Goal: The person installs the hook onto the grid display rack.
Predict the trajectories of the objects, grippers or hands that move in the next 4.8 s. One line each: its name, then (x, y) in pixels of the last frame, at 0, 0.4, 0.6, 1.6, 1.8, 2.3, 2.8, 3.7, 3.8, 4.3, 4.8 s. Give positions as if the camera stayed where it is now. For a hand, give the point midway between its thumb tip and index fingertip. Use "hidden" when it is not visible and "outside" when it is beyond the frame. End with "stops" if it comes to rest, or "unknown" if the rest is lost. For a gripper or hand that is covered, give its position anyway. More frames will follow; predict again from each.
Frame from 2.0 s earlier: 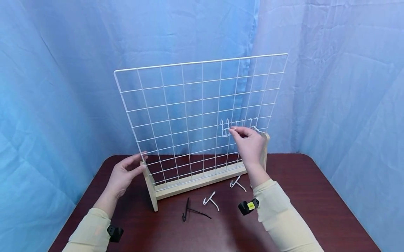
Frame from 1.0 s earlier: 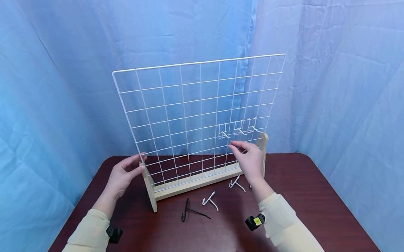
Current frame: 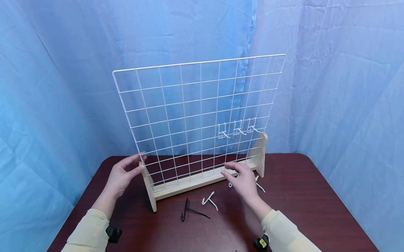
white wire hook: (209, 200) (209, 200) (209, 200) (209, 200) (209, 200) (209, 200) (210, 200) (209, 208) (209, 207) (212, 204) (216, 199)
right hand: (226, 167) (223, 176) (222, 181) (219, 199) (218, 202) (217, 204) (217, 204) (220, 205) (220, 203) (222, 199) (223, 192)

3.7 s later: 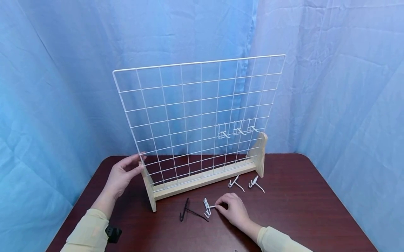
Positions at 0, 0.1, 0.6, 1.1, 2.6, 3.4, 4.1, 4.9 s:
white wire hook: (209, 208) (209, 207) (212, 204) (216, 199) (216, 164) (213, 142) (212, 131) (210, 133)
right hand: (219, 205) (220, 203) (222, 199) (223, 192) (226, 162) (222, 141) (221, 131) (218, 132)

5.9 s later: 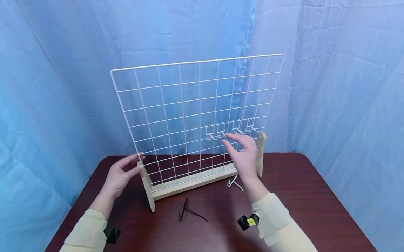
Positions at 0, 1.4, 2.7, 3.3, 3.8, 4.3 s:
white wire hook: (234, 182) (234, 182) (234, 182) (234, 182) (231, 187) (230, 193)
right hand: (228, 137) (241, 174) (239, 185) (240, 186) (240, 190) (239, 193)

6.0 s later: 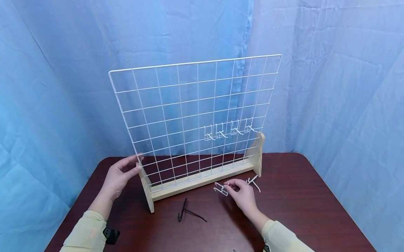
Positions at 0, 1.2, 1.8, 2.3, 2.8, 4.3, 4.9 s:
white wire hook: (222, 189) (209, 162) (203, 154) (200, 146) (197, 139) (192, 136) (194, 137)
right hand: (228, 185) (218, 160) (211, 150) (208, 143) (205, 135) (198, 133) (201, 138)

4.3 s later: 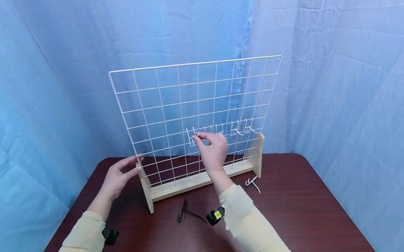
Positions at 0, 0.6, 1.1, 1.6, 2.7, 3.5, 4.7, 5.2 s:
right hand: (198, 134) (201, 138) (210, 146) (222, 155) (240, 171) (252, 178) (258, 182) (258, 184)

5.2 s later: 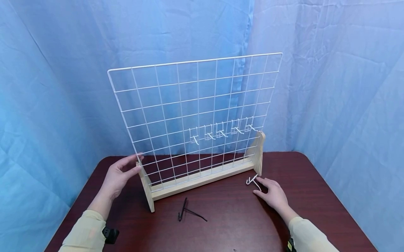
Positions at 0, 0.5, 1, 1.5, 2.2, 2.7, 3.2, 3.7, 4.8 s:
white wire hook: (253, 181) (253, 181) (251, 183) (250, 187) (250, 188) (249, 187) (243, 184) (230, 178) (203, 165)
right hand: (258, 183) (259, 184) (259, 186) (258, 188) (259, 188) (257, 184) (249, 181) (236, 174) (211, 162)

